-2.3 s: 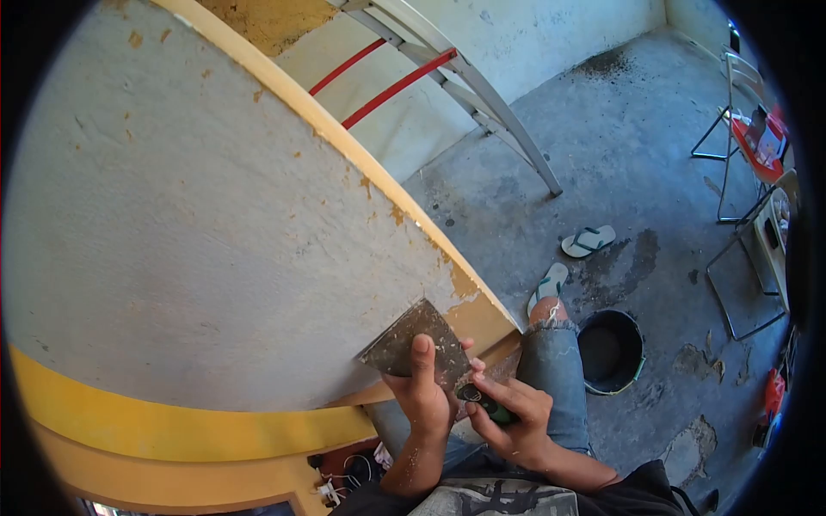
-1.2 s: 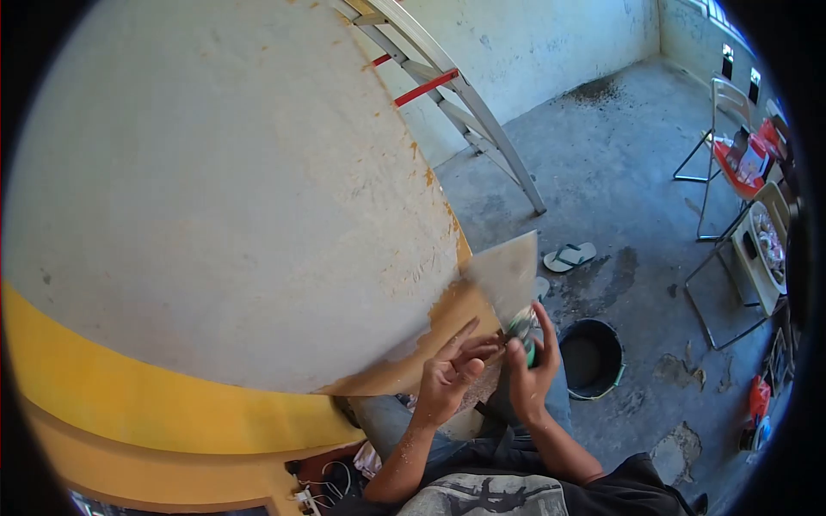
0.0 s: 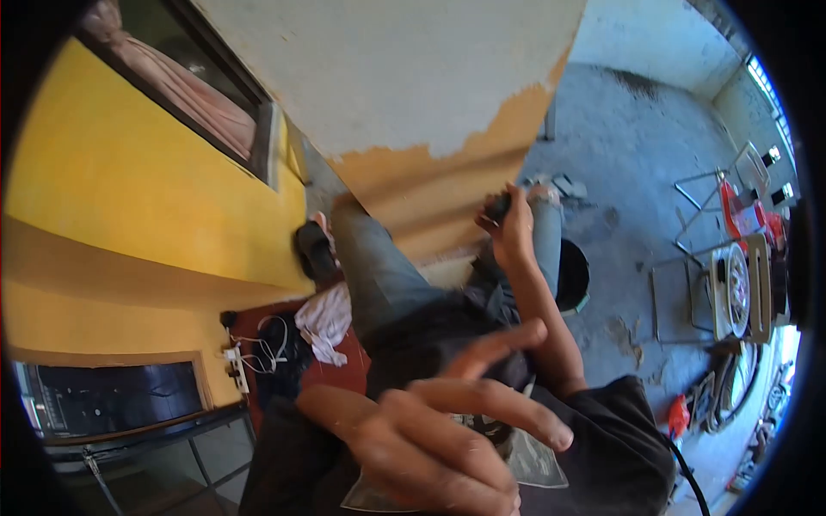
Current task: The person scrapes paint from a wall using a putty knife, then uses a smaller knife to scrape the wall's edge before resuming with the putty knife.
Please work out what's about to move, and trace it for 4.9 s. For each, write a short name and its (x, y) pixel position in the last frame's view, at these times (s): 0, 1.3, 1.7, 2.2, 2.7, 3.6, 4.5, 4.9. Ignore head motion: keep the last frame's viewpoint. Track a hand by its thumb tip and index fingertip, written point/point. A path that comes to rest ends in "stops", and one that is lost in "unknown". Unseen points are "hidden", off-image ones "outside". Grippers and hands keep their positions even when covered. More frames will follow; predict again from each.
putty knife with green and black handle: (501, 204) (514, 203) (510, 208) (513, 201) (562, 180) (519, 193) (520, 193) (537, 185)
left hand: outside (466, 273)/(468, 267) (466, 273)/(468, 268) (466, 274)/(469, 271) (485, 278)/(488, 271) unknown
right hand: (509, 185)/(500, 192) (520, 186)/(510, 192) (516, 190)/(506, 198) (514, 186)/(501, 196) (553, 178)/(535, 184) (505, 197)/(500, 202) (502, 196)/(498, 201) (520, 192)/(518, 196)

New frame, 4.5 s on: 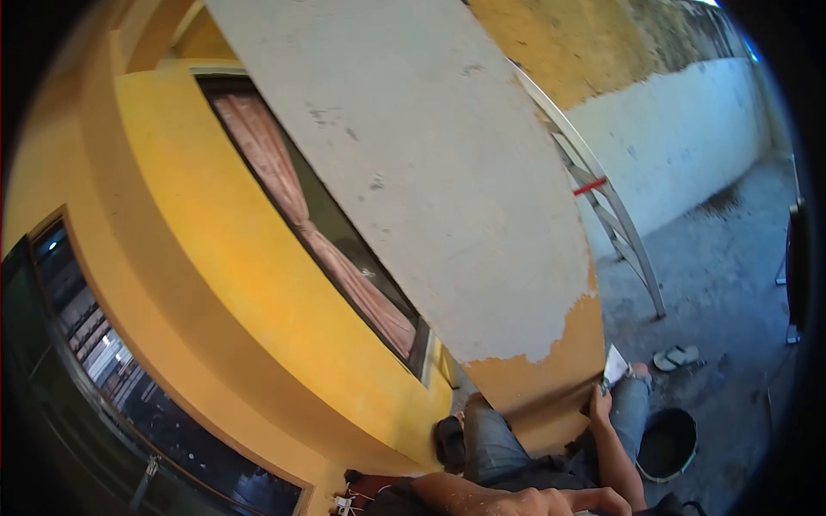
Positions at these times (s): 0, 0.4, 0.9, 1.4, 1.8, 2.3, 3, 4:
putty knife with green and black handle: (610, 378) (615, 367) (590, 332) (583, 335) (584, 337) (585, 333) stops
left hand: outside (550, 501)/(551, 506) (569, 326)/(572, 317) (586, 322)/(585, 322) (587, 324)/(587, 322) (588, 318)/(589, 319) (588, 312)/(589, 312) (584, 311)/(586, 312)
right hand: (595, 384)/(594, 389) (601, 377)/(602, 381) (590, 359)/(605, 339) (587, 369)/(596, 344) (588, 368)/(597, 344) (590, 364)/(598, 341) stops

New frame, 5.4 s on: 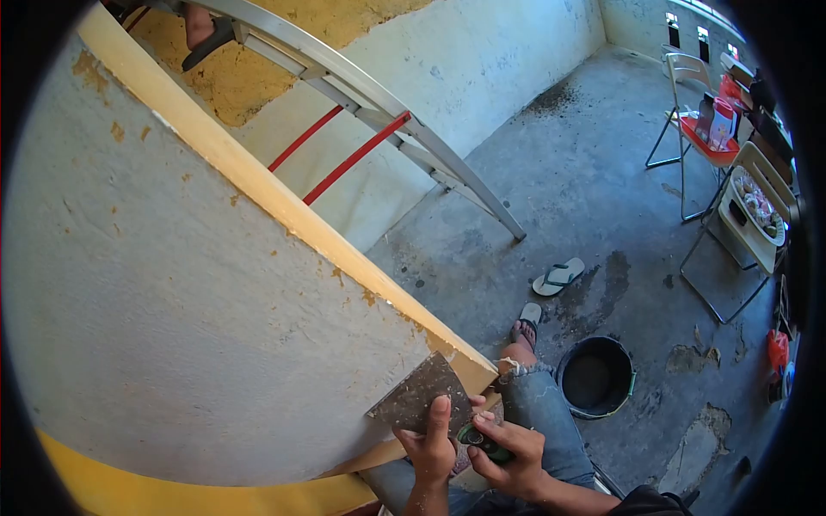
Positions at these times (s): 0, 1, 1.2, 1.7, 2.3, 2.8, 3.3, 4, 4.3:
left hand: (444, 401)/(447, 386) (445, 399)/(448, 385) (444, 399)/(440, 382) (443, 398)/(446, 386) (439, 396)/(449, 387) (435, 391)/(449, 384) (434, 395)/(443, 382) (435, 392)/(437, 372) (446, 391)/(447, 373)

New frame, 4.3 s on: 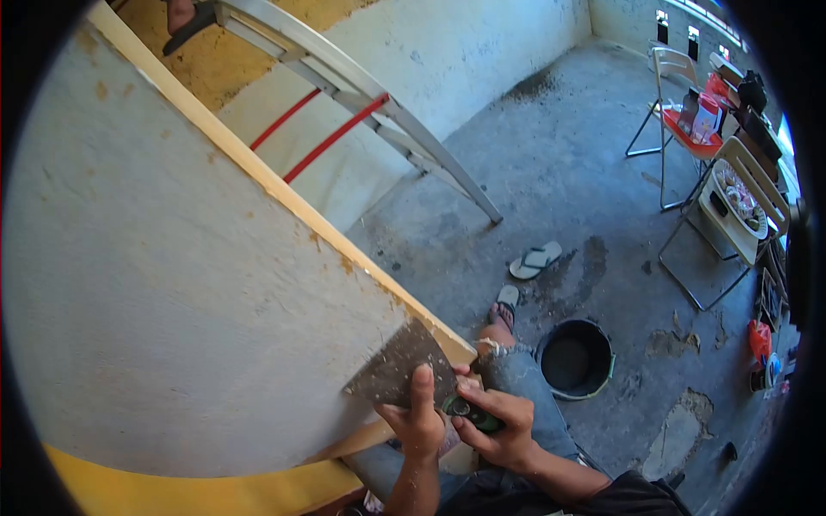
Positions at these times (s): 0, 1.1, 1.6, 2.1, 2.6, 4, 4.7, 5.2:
putty knife with green and black handle: (427, 383) (435, 385) (437, 389) (443, 389) (443, 391) (437, 395) (432, 401) (421, 407)
left hand: (428, 369)/(428, 352) (432, 373)/(432, 357) (432, 375)/(431, 358) (439, 374)/(437, 358) (439, 377)/(436, 362) (430, 380)/(432, 368) (427, 387)/(427, 373) (413, 396)/(414, 381)
right hand: (461, 424)/(465, 391) (463, 421)/(465, 391) (461, 425)/(464, 394) (468, 422)/(472, 393) (468, 420)/(470, 392) (464, 425)/(465, 397) (458, 429)/(461, 401) (453, 434)/(452, 408)

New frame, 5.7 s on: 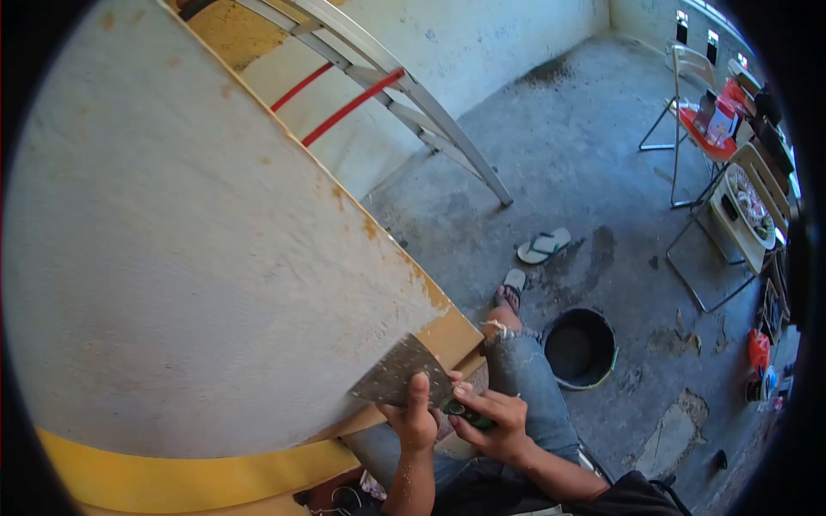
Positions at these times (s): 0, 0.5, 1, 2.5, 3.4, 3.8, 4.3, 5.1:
putty knife with green and black handle: (425, 388) (434, 383) (450, 368) (442, 373) (448, 372) (444, 369) stops
left hand: (417, 378)/(420, 363) (431, 370)/(435, 357) (451, 351)/(454, 338) (439, 350)/(440, 335) (445, 353)/(447, 341) (443, 355)/(446, 340) (442, 352)/(446, 338) (439, 355)/(445, 345)
right hand: (458, 420)/(459, 393) (462, 412)/(464, 385) (475, 401)/(482, 371) (469, 411)/(475, 375) (474, 408)/(479, 374) (472, 410)/(479, 376) stops

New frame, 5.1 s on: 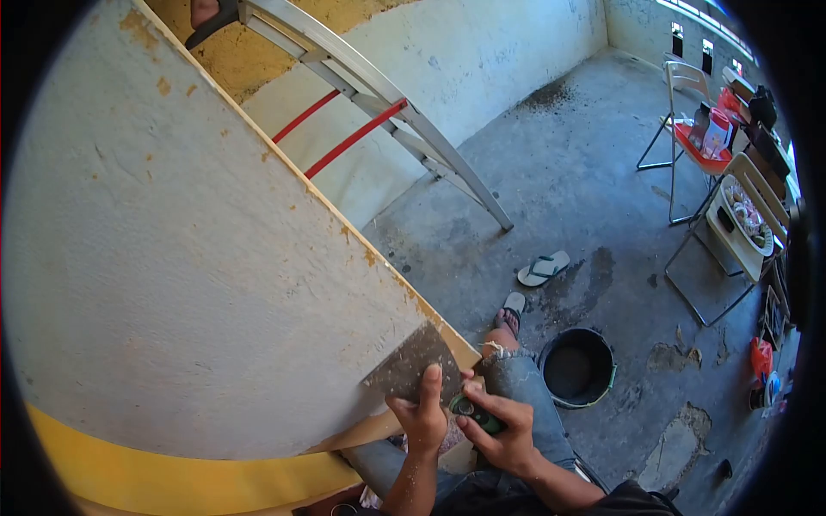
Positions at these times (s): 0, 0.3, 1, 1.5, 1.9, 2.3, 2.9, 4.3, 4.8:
putty knife with green and black handle: (435, 383) (434, 383) (444, 378) (444, 379) (441, 383) (441, 381) (461, 395) (297, 495) (295, 464)
left hand: (433, 369)/(439, 361) (432, 373)/(437, 363) (443, 365)/(451, 360) (441, 363)/(443, 348) (434, 367)/(435, 351) (433, 362)/(435, 348) (474, 459)/(465, 426) outside outside
right hand: (462, 425)/(468, 392) (462, 423)/(467, 391) (469, 416)/(474, 384) (469, 416)/(474, 383) (468, 421)/(472, 388) (468, 416)/(472, 383) (464, 431)/(463, 430) outside/(272, 512) (254, 460)/(285, 471)

